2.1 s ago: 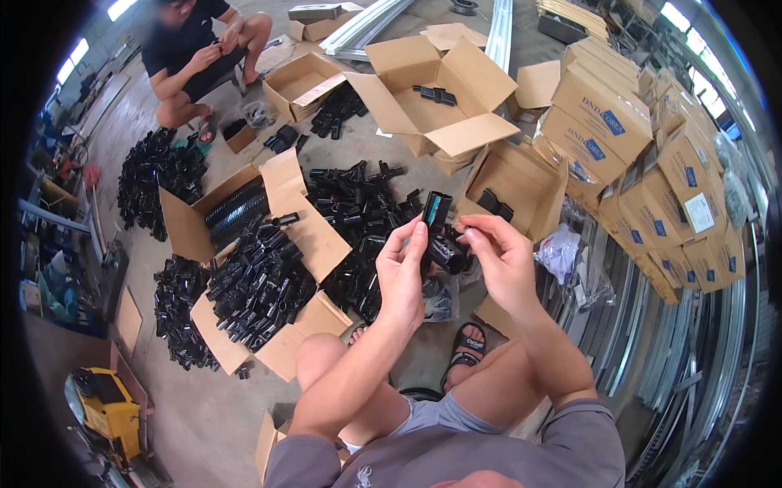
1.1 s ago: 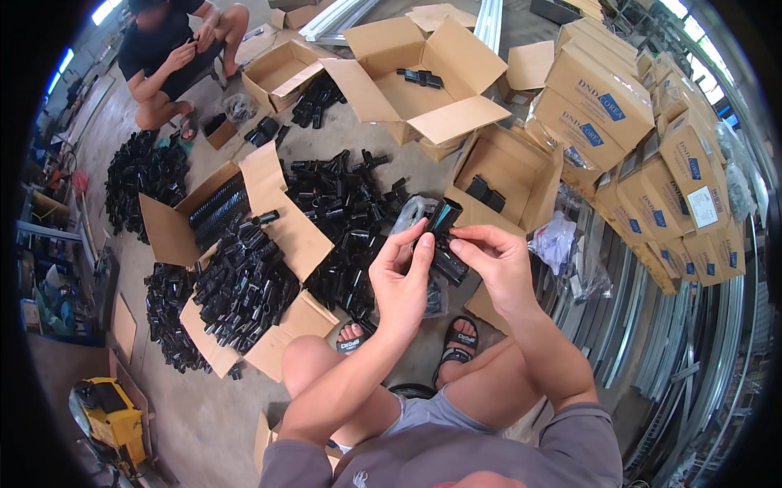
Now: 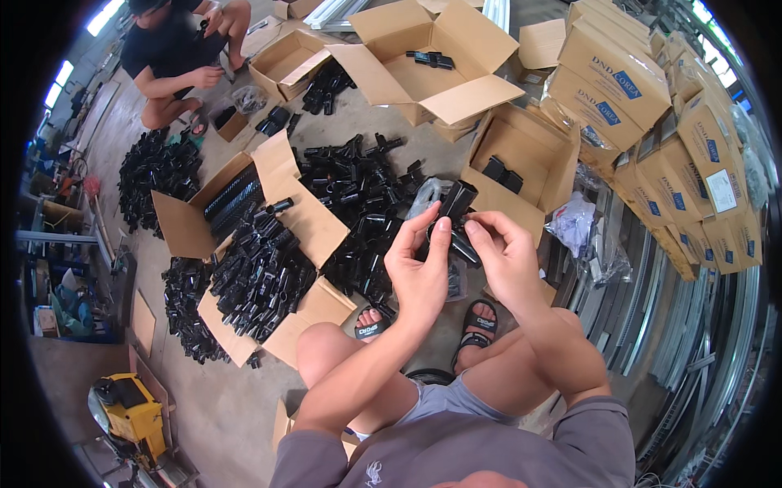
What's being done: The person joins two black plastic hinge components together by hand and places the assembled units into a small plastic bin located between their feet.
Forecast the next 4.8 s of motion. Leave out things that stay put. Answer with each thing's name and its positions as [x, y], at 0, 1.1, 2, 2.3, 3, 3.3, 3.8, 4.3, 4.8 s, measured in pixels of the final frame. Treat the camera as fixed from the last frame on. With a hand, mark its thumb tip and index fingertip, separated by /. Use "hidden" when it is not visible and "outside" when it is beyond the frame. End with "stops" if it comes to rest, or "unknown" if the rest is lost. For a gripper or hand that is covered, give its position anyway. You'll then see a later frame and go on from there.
black T-shaped hinge joint assembly: [455, 224] [452, 226] [448, 224] [446, 214] [466, 223] [465, 222] [468, 221] [464, 225] [393, 197]
left hand: [444, 222]/[438, 205] [443, 226]/[437, 210] [432, 225]/[427, 209] [429, 219]/[427, 196] [468, 264]/[472, 252] [466, 257]/[470, 246] [471, 259]/[470, 239] [471, 261]/[466, 241] [386, 226]/[373, 198]
right hand: [470, 226]/[466, 222] [464, 227]/[465, 226] [461, 222]/[458, 221] [461, 226]/[450, 226] [510, 200]/[478, 218] [506, 202]/[483, 221] [496, 207]/[484, 224] [486, 209]/[482, 221] [501, 201]/[494, 210]

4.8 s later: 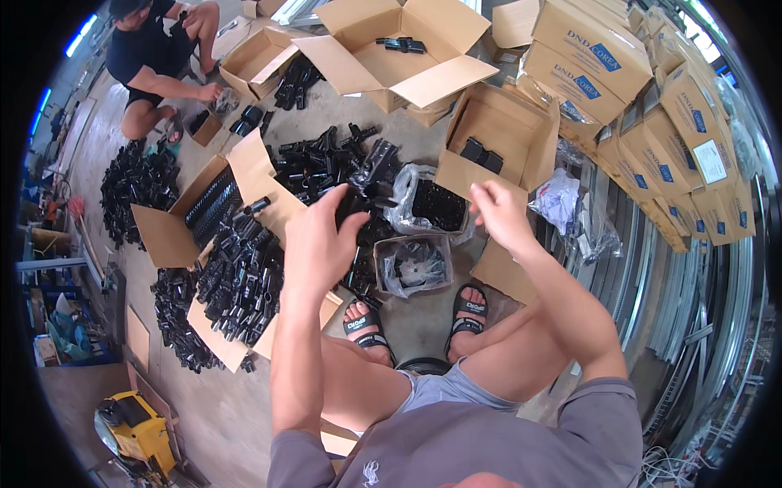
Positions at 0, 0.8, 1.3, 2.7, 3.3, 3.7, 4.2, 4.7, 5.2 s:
black T-shaped hinge joint assembly: [367, 185] [361, 193] [351, 193] [352, 211] [353, 211] [353, 212] [395, 232] [411, 261] [431, 265]
left hand: [362, 215]/[347, 188] [350, 222]/[338, 199] [350, 224]/[329, 187] [352, 220]/[328, 187] [357, 222]/[331, 193] [355, 226]/[331, 189] [387, 231]/[367, 206] [398, 209]/[387, 218] [422, 216]/[403, 223]
right hand: [482, 182]/[475, 191] [442, 208]/[441, 208] [443, 214]/[440, 209] [348, 211]/[344, 204] [354, 210]/[352, 202] [356, 204]/[350, 197] [391, 203]/[393, 197] [413, 224]/[405, 224] [432, 228]/[424, 232]

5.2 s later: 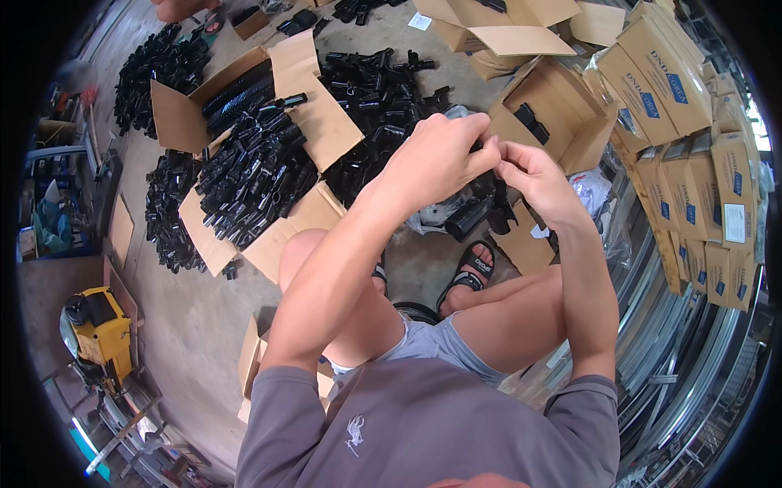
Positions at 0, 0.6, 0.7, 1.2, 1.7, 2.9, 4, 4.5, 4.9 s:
black T-shaped hinge joint assembly: [484, 199] [472, 206] [471, 206] [466, 168] [476, 152] [495, 171] [485, 156] [498, 178] [505, 186]
left hand: [496, 144]/[471, 146] [488, 159]/[467, 156] [483, 161]/[463, 157] [477, 125]/[451, 126] [485, 128]/[471, 106] [497, 142]/[481, 125] [499, 153]/[481, 135] [517, 196]/[504, 144] [521, 211]/[515, 148]
right hand: [494, 163]/[481, 165] [485, 171]/[476, 170] [483, 173]/[475, 171] [490, 144]/[479, 147] [507, 134]/[505, 134] [515, 146]/[498, 148] [515, 145]/[513, 144] [533, 169]/[539, 161] [542, 183]/[545, 169]

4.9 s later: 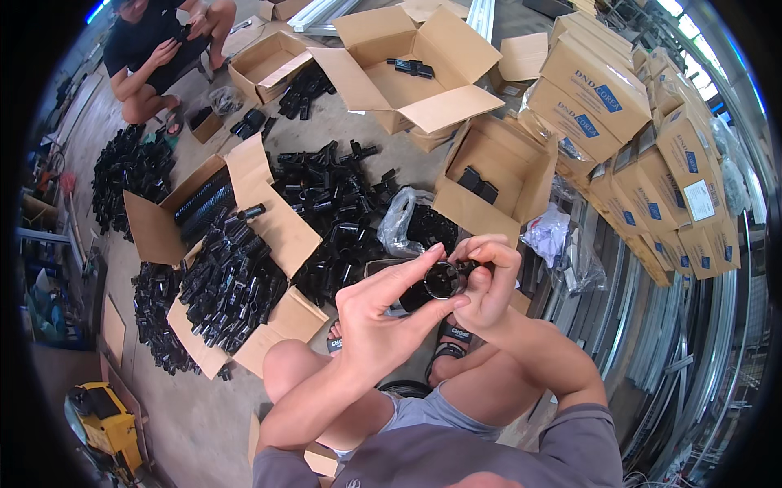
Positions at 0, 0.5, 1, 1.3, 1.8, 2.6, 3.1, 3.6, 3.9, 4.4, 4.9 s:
black T-shaped hinge joint assembly: [437, 282] [445, 292] [443, 292] [442, 290] [440, 285] [442, 280] [409, 253] [407, 269] [426, 278] [439, 249] [375, 182]
left hand: [456, 301]/[437, 248] [446, 308]/[438, 264] [445, 307]/[438, 264] [443, 306]/[436, 263] [441, 304]/[434, 259] [450, 300]/[438, 254] [416, 251]/[397, 229] [407, 239]/[397, 233] [418, 250]/[412, 254] [410, 240]/[426, 253] [353, 201]/[373, 198]
right hand: [473, 268]/[475, 253] [469, 279]/[472, 258] [467, 274]/[472, 263] [466, 273]/[467, 265] [467, 270]/[465, 264] [462, 271]/[459, 262] [420, 284]/[428, 236] [426, 262]/[419, 243] [436, 256]/[432, 255] [486, 185]/[464, 211] [408, 285]/[407, 282]

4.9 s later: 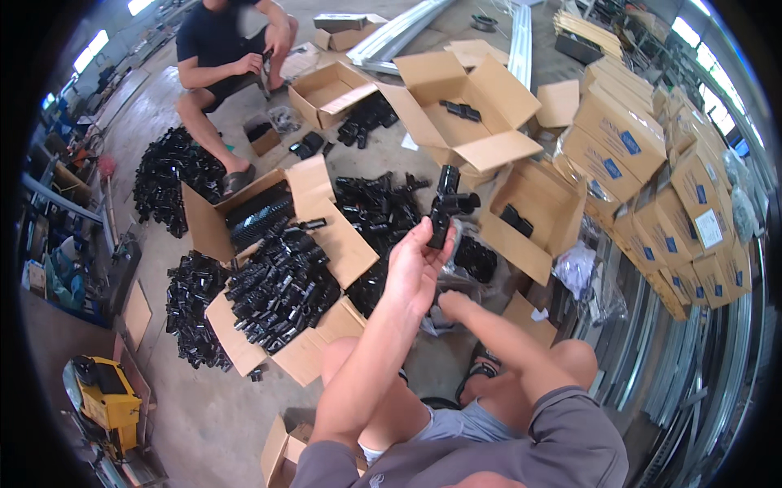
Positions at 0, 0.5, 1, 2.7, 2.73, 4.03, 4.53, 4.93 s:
black T-shaped hinge joint assembly: [447, 205] [410, 191] [414, 205] [465, 222] stops
left hand: [430, 218]/[443, 219] [400, 215]/[416, 206] [412, 217]/[421, 213] [486, 249]/[464, 238] [486, 250]/[463, 238] [482, 255]/[459, 241] [478, 260]/[456, 245] [477, 260]/[456, 246]
right hand: [449, 309]/[448, 307] [446, 324]/[446, 320] [448, 325]/[448, 320] [482, 235]/[482, 228] [481, 235]/[482, 228] [483, 238]/[485, 236] [480, 243]/[482, 237] [482, 248]/[485, 241]

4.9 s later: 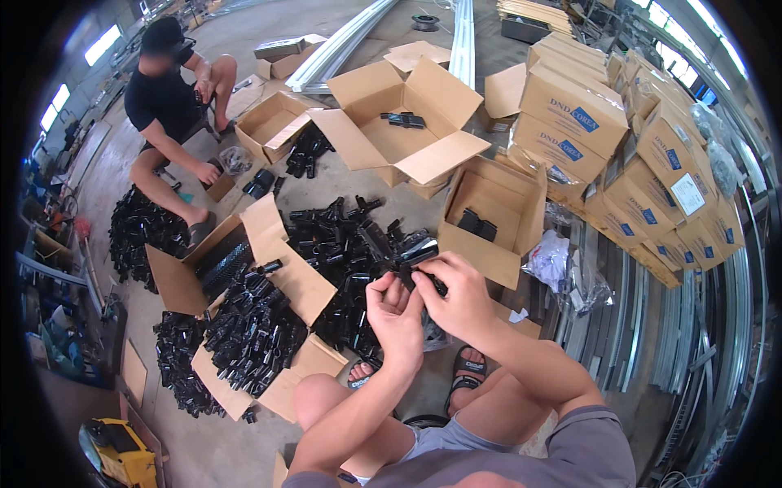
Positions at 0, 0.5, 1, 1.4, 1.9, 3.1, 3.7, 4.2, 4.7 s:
black T-shaped hinge joint assembly: [400, 255] [401, 255] [399, 254] [404, 253] [403, 254] [424, 259] [469, 307] hidden hidden
left hand: [421, 287]/[397, 276] [422, 287]/[396, 276] [420, 285]/[396, 274] [423, 285]/[399, 274] [424, 287]/[400, 276] [437, 295]/[425, 278] [458, 302]/[450, 291] [426, 290]/[417, 272] [368, 253]/[386, 253]
right hand: [420, 277]/[423, 268] [416, 277]/[419, 267] [419, 277]/[426, 267] [421, 276]/[427, 273] [420, 275]/[426, 268] [439, 269]/[446, 237] [460, 291]/[465, 276] [447, 240]/[432, 242] [395, 317]/[395, 275]

